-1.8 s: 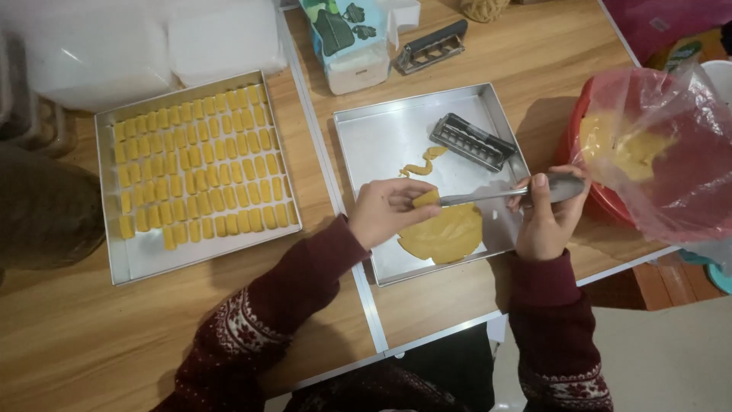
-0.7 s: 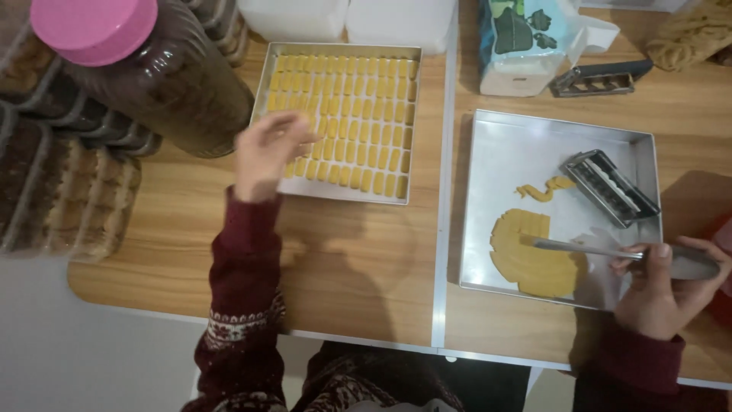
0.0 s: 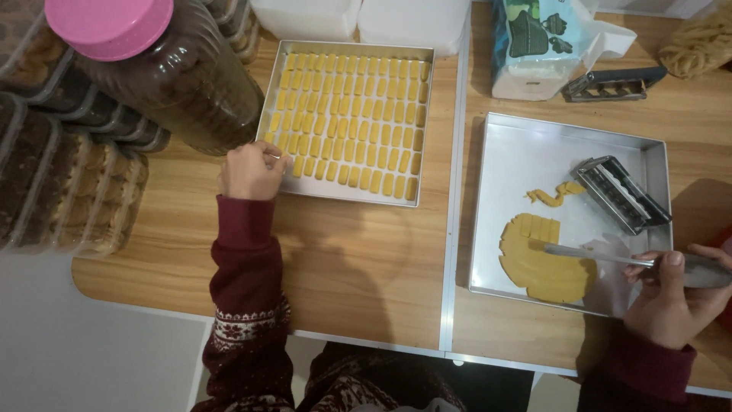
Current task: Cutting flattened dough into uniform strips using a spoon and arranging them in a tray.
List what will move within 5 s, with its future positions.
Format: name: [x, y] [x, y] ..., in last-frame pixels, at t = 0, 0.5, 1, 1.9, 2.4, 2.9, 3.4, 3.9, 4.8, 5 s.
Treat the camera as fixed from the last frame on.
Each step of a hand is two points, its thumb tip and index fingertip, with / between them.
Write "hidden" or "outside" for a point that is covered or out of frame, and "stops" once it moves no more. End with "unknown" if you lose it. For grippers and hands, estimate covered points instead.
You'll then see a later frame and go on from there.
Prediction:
metal spoon: [638, 262] [640, 263] [640, 263] [640, 261] [641, 261] [645, 261] [670, 256] [684, 268] [718, 245] [700, 240]
left hand: [284, 160]/[279, 159] [287, 165]/[278, 163] [274, 163]/[275, 165] [280, 161]/[278, 162] [281, 162]/[282, 161] [282, 159]/[281, 159] [282, 140]/[277, 137] [557, 250]/[575, 223] [584, 218]/[585, 217] [577, 218]/[566, 216]
right hand: [674, 249]/[695, 253] [672, 249]/[693, 251] [675, 250]/[697, 252] [672, 248]/[695, 251] [673, 247]/[698, 251] [679, 249]/[699, 254] [680, 263]/[729, 262] [696, 274]/[730, 268] [688, 232]/[668, 227] [659, 226]/[650, 229]

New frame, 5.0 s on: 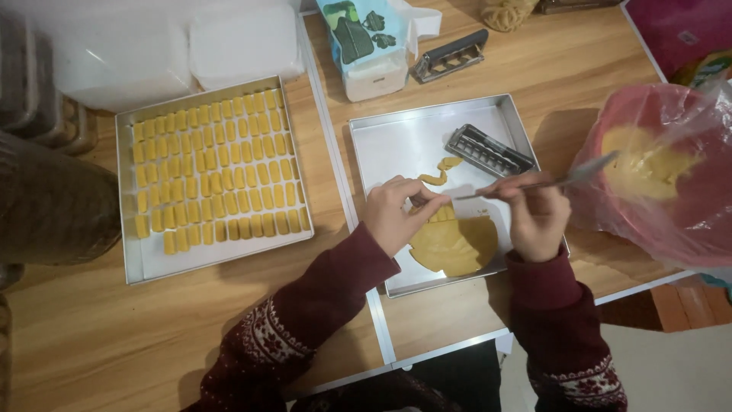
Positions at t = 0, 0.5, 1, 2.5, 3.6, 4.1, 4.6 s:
metal spoon: [540, 185] [494, 203] [490, 203] [486, 216] [487, 234] [489, 239] [483, 241]
left hand: [443, 200]/[434, 201] [423, 193]/[435, 183] [424, 196]/[436, 186] [422, 196]/[434, 189] stops
right hand: [506, 185]/[504, 188] [470, 205]/[470, 210] [467, 205]/[468, 212] [478, 213]/[460, 222] [476, 231]/[459, 229] [479, 234]/[455, 234] [476, 238]/[458, 232]

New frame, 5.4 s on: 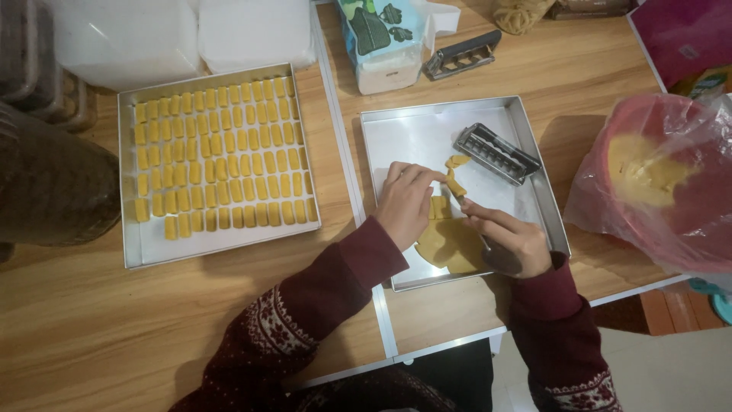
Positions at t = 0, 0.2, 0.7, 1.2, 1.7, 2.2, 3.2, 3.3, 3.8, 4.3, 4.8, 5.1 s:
metal spoon: [483, 235] [500, 242] [517, 230] [513, 200] [506, 202] [505, 204] [510, 203] [509, 203] [505, 204] [510, 208] [503, 223] [498, 227]
yellow dough strip: [455, 189] [457, 187] [447, 196] [443, 198] [441, 203] [439, 207] [447, 207] [447, 206] [449, 210] [458, 220] [462, 255] [459, 262]
left hand: [428, 189]/[444, 180] [445, 188]/[451, 155] [452, 209]/[458, 180] [456, 211]/[460, 187] [456, 211]/[462, 196] [456, 216]/[463, 197] [457, 216]/[464, 199] [457, 214]/[464, 195] [461, 221]/[474, 193] [464, 249]/[478, 199] [455, 281]/[484, 242] [456, 290]/[482, 254]
right hand: [475, 227]/[460, 223] [480, 245]/[473, 231] [489, 227]/[505, 211] [535, 185]/[550, 172] [526, 187]/[538, 172] [523, 188]/[527, 180] [532, 185]/[534, 181] [530, 184]/[528, 181] [526, 184]/[520, 183] [533, 184]/[528, 183] [519, 190]/[515, 186] [512, 194]/[508, 190]

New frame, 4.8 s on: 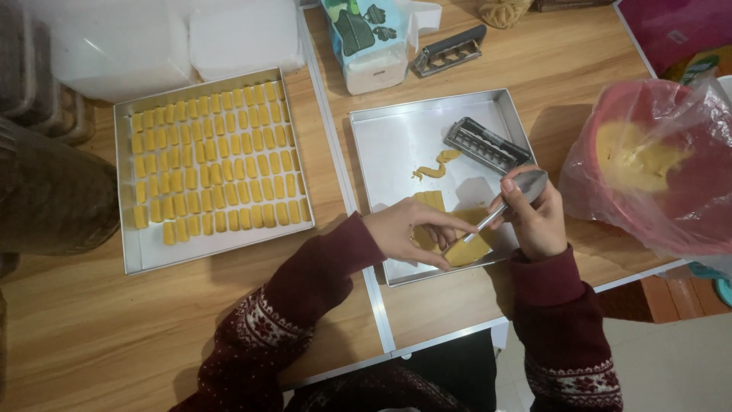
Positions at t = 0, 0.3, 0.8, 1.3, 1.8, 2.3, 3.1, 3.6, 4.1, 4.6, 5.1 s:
metal spoon: [494, 214] [489, 218] [486, 223] [508, 201] [508, 197] [501, 194] [504, 191] [497, 196] stops
yellow dough strip: [455, 248] [453, 255] [447, 263] [455, 219] [450, 212] [441, 201] [443, 196] [438, 203] stops
left hand: [446, 272]/[473, 233] [447, 281]/[472, 245] [443, 291]/[464, 258] [450, 258]/[459, 201] [449, 224]/[462, 201] [445, 211]/[452, 188] [440, 204]/[444, 186] [446, 211]/[452, 192] stops
right hand: [507, 181]/[504, 177] [501, 184]/[497, 181] [494, 188]/[491, 183] [534, 170]/[531, 167] [529, 171]/[527, 168] [517, 178]/[521, 170] [522, 177]/[529, 168] [507, 182]/[512, 173] [510, 181]/[515, 172] [513, 182]/[518, 173] [509, 186]/[516, 180]

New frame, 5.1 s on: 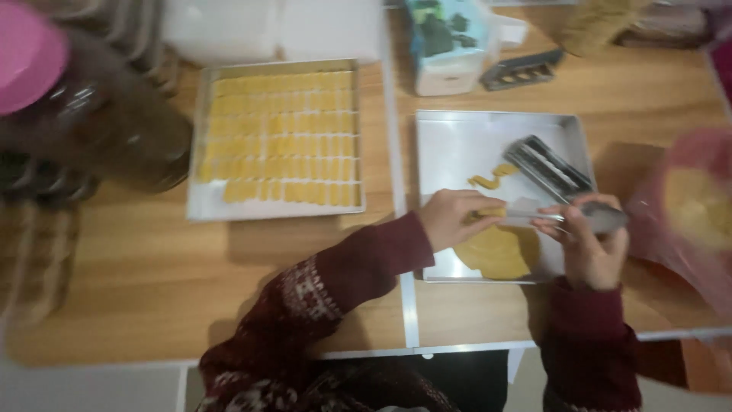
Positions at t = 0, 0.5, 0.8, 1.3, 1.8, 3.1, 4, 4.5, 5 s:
metal spoon: [556, 217] [571, 217] [568, 219] [568, 217] [565, 219] [562, 221] [563, 220] [572, 216] [599, 225]
yellow dough strip: [489, 212] [460, 188] hidden hidden hidden [215, 195] stops
left hand: [499, 220]/[505, 205] [472, 200]/[474, 181] [343, 184]/[350, 164] [206, 183]/[204, 171] [219, 187]/[214, 183] [210, 210]/[207, 196] [203, 212]/[210, 190] [325, 200]/[323, 216] [512, 216]/[520, 209]
right hand: [569, 210]/[577, 205] [585, 211]/[597, 208] [579, 212]/[591, 209] [583, 210]/[583, 202] [582, 212]/[585, 204] [577, 213]/[583, 204] [578, 212]/[585, 208] [571, 217]/[604, 210] [593, 224]/[611, 213]

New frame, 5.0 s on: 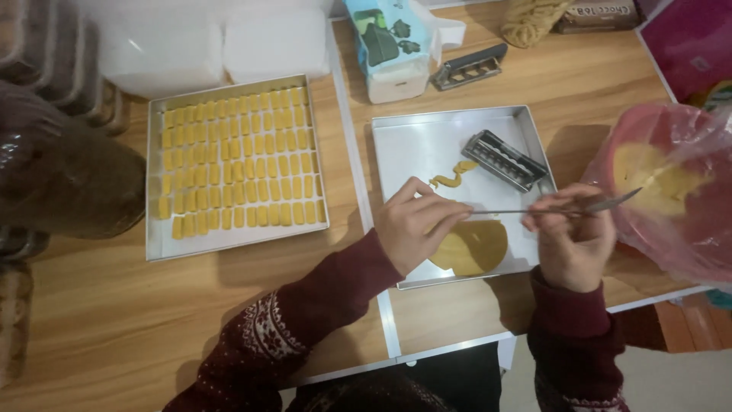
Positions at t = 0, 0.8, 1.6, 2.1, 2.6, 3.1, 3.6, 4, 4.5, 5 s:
metal spoon: [549, 212] [503, 203] [494, 204] [490, 212] [492, 226] [492, 234] [491, 251] stops
left hand: [467, 214]/[472, 207] [446, 198]/[441, 197] [432, 200]/[440, 192] [427, 207]/[444, 192] [422, 210]/[446, 189] [420, 214]/[445, 188] [419, 212]/[451, 186] stops
right hand: [544, 211]/[559, 199] [474, 206]/[471, 210] [471, 205]/[464, 209] [480, 211]/[465, 215] [485, 224]/[461, 220] [486, 231]/[457, 224] [484, 237]/[458, 236] stops

